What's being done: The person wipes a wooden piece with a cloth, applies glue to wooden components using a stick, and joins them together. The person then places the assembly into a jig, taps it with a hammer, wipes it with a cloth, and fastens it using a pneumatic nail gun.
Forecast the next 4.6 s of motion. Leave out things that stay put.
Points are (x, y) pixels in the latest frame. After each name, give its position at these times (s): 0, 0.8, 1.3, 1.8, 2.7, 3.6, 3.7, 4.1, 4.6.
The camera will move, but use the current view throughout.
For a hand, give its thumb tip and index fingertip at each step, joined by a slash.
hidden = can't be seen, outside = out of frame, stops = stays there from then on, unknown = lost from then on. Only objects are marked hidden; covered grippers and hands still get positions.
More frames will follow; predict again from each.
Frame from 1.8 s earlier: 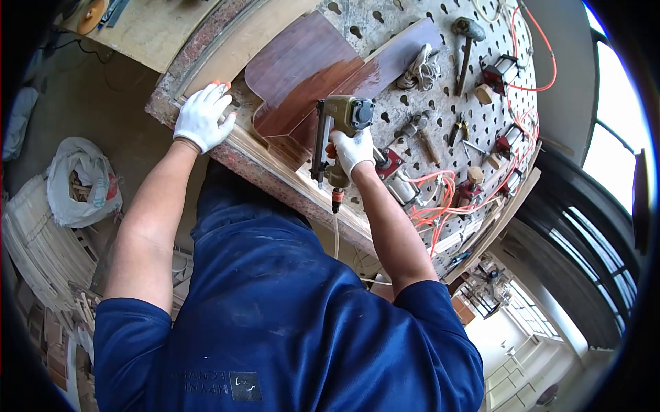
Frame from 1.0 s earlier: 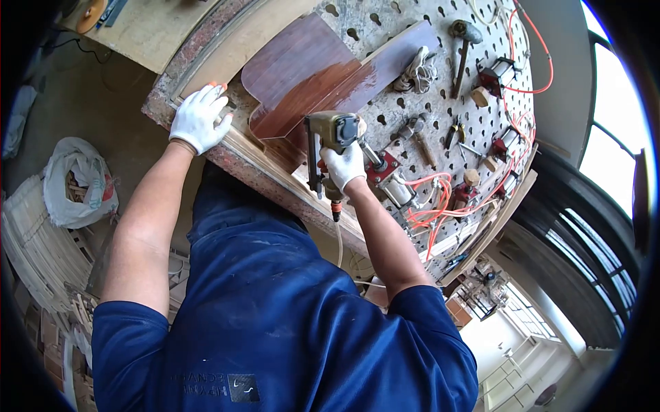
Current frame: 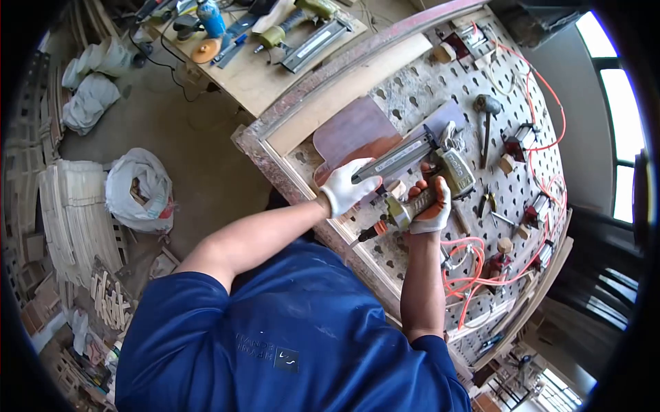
olive-green pneumatic nail gun with air hose: (425, 177) (413, 150) (407, 145) (406, 146) (405, 146) (424, 189) (430, 190) (432, 181) (395, 177)
strip of nails: hidden hidden hidden (235, 50) (379, 87) (419, 156) hidden hidden hidden
left hand: (368, 173)/(365, 158) (245, 76)/(230, 62) (236, 59)/(229, 56) (233, 59)/(228, 61) (360, 95)/(354, 93) (408, 155)/(400, 155) (399, 149)/(391, 153) (365, 126)/(364, 117) (305, 122)/(313, 107)
right hand: (441, 180)/(436, 165) (443, 145)/(432, 137) (436, 133)/(426, 129) (434, 132)/(425, 131) (423, 142)/(417, 137) (447, 190)/(440, 185) (456, 192)/(449, 185) (441, 177)/(433, 175) (396, 169)/(394, 172)

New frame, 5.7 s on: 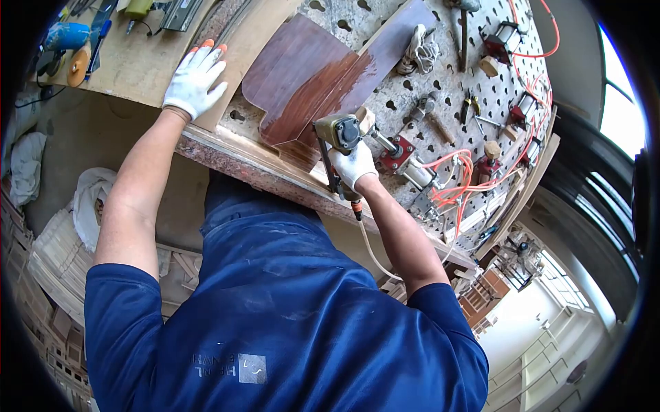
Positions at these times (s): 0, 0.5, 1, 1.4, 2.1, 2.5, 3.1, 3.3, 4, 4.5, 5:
olive-green pneumatic nail gun with air hose: (339, 147) (322, 159) (302, 166) (351, 178) (386, 208) stops
carved wooden assembly with long curved rail: (320, 82) (320, 82) (320, 82) (320, 82) (320, 82) (320, 82) (320, 82) (320, 82) (320, 82) (358, 85) (504, 138)
crumpled grey cloth: (419, 51) (419, 51) (419, 51) (419, 51) (419, 51) (419, 51) (380, 41) (339, 83) (302, 137) (427, 155) (435, 160)
left hand: (220, 82)/(221, 63) (219, 80)/(220, 63) (220, 79)/(220, 62) (220, 82)/(220, 63) (255, 86)/(237, 58) (352, 45)/(340, 21) (316, 65)/(326, 31) (316, 65)/(326, 30) (322, 55)/(326, 29) (413, 51)/(409, 11) (534, 187)/(562, 87)
right hand: (333, 151)/(338, 139) (322, 169)/(324, 141) (308, 178)/(310, 145) (352, 192)/(365, 165) (441, 212)/(443, 221) (467, 191)/(474, 189) (379, 60)/(386, 51) (334, 100)/(336, 91) (300, 138)/(298, 127) (428, 149)/(429, 139) (446, 152)/(440, 141)

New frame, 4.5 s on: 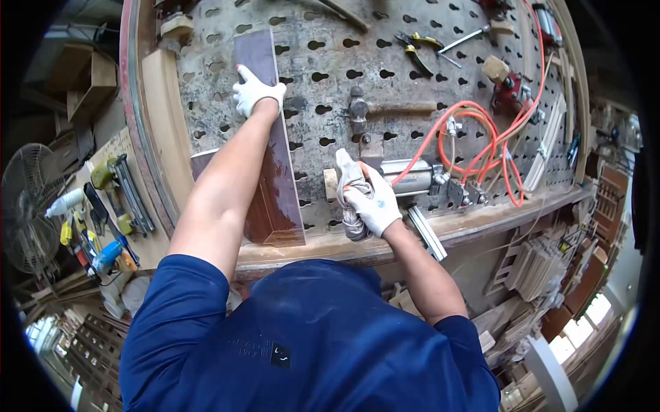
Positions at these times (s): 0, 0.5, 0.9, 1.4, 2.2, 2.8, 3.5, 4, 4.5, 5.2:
carved wooden assembly with long curved rail: (270, 165) (216, 262) (210, 226) (231, 212) (243, 208) (250, 198) (241, 198) (245, 195) (238, 201) (398, 261)
crumpled grey cloth: (353, 196) (362, 184) (289, 150) (240, 185) (262, 165) (289, 138) (294, 154) (296, 117) (323, 66) (323, 66)
left hand: (281, 86)/(234, 69) (184, 354)/(104, 304) (158, 370)/(143, 331) (185, 314)/(182, 308) (188, 305)/(185, 301) (189, 301)/(188, 297) (187, 302)/(189, 298) (187, 300)/(191, 296) (180, 301)/(190, 295) (227, 279)/(241, 261)
right hand: (345, 192)/(357, 165) (373, 174)/(365, 161) (280, 157)/(283, 138) (232, 218)/(231, 213) (238, 210)/(238, 207) (266, 150)/(269, 147) (257, 169)/(261, 168) (276, 145)/(276, 137) (262, 209)/(267, 205) (393, 381)/(397, 367)

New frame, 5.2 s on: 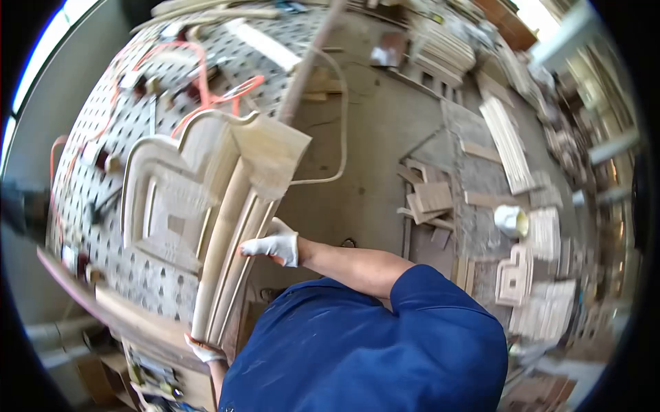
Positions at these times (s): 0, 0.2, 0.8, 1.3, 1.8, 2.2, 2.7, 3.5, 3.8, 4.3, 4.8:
carved wooden assembly with long curved rail: (214, 211) (307, 166) (445, 168) (457, 163) (471, 157) stops
cut-open plastic glue jug: (510, 220) (510, 220) (510, 220) (510, 220) (510, 220) (510, 220) (510, 220) (510, 220) (510, 220) (510, 222) (497, 225)
wooden glue stick: hidden hidden hidden hidden hidden hidden hidden hidden (526, 231) (523, 221) (513, 226)
left hand: (183, 336)/(191, 324) (209, 273)/(214, 268) (408, 118)/(404, 124) (435, 100)/(430, 105) (484, 143)/(482, 139) (523, 240)/(515, 242) (512, 240)/(507, 245) (501, 245)/(497, 248) (503, 237)/(496, 234) (504, 215)/(505, 213) (490, 217)/(491, 210)
right hand: (246, 251)/(240, 241) (364, 191)/(358, 185) (459, 175)/(454, 175) (478, 163)/(478, 167) (497, 307)/(493, 307) (526, 303)/(517, 305) (517, 307)/(510, 304) (527, 293)/(526, 295) (522, 229)/(526, 234) (522, 220)/(523, 220) (515, 226)/(513, 226)

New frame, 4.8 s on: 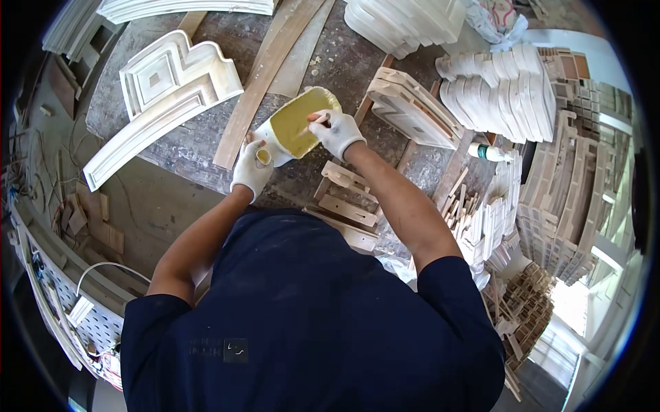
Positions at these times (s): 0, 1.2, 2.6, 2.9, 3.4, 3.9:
small carved wooden panel: (361, 186) (374, 204) (366, 200) (373, 204) (369, 202) (339, 187)
wooden glue stick: (313, 123) (335, 191) (372, 206) (379, 193) (379, 207) (301, 130)
left hand: (268, 161)/(259, 143) (338, 178)/(337, 155) (334, 178)/(335, 156) (335, 178)/(334, 158) (334, 178)/(334, 159) (266, 182)/(257, 171)
right hand: (316, 121)/(314, 115) (337, 191)/(332, 190) (378, 209)/(373, 205) (389, 196)/(384, 190) (388, 208)/(384, 201) (303, 133)/(300, 126)

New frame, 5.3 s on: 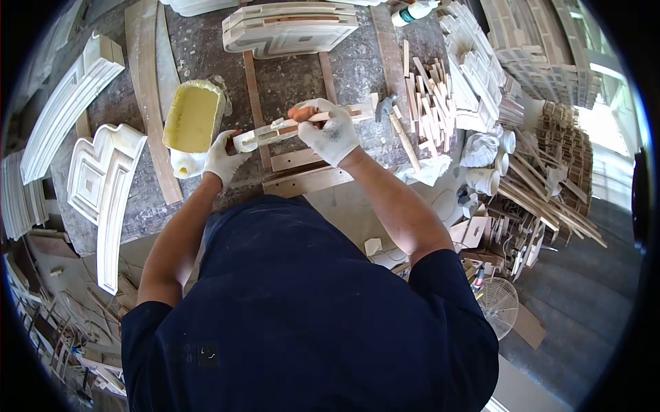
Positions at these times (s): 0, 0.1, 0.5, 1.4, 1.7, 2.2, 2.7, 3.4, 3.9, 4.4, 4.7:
small carved wooden panel: (301, 127) (303, 127) (315, 121) (309, 122) (309, 123) (310, 121) (309, 120) (306, 121) (305, 120) (306, 125) (306, 125)
wooden glue stick: (304, 119) (315, 119) (372, 112) (366, 141) (366, 133) (400, 120) (404, 115) (394, 133) (396, 122) (212, 97) (211, 108)
left hand: (249, 154)/(239, 132) (249, 154)/(239, 133) (250, 153)/(241, 132) (248, 155)/(240, 133) (248, 153)/(240, 132) (247, 154)/(240, 135) (249, 154)/(240, 135) (248, 154)/(240, 135) (248, 153)/(239, 134) (214, 190)/(202, 181) (194, 169)/(183, 163)
right hand: (307, 124)/(301, 116) (323, 123)/(316, 114) (375, 114)/(373, 106) (352, 148)/(353, 138) (360, 141)/(360, 135) (391, 125)/(389, 120) (395, 120)/(395, 112) (375, 141)/(377, 134) (399, 122)/(400, 115) (212, 103)/(215, 86) (209, 117)/(212, 107)

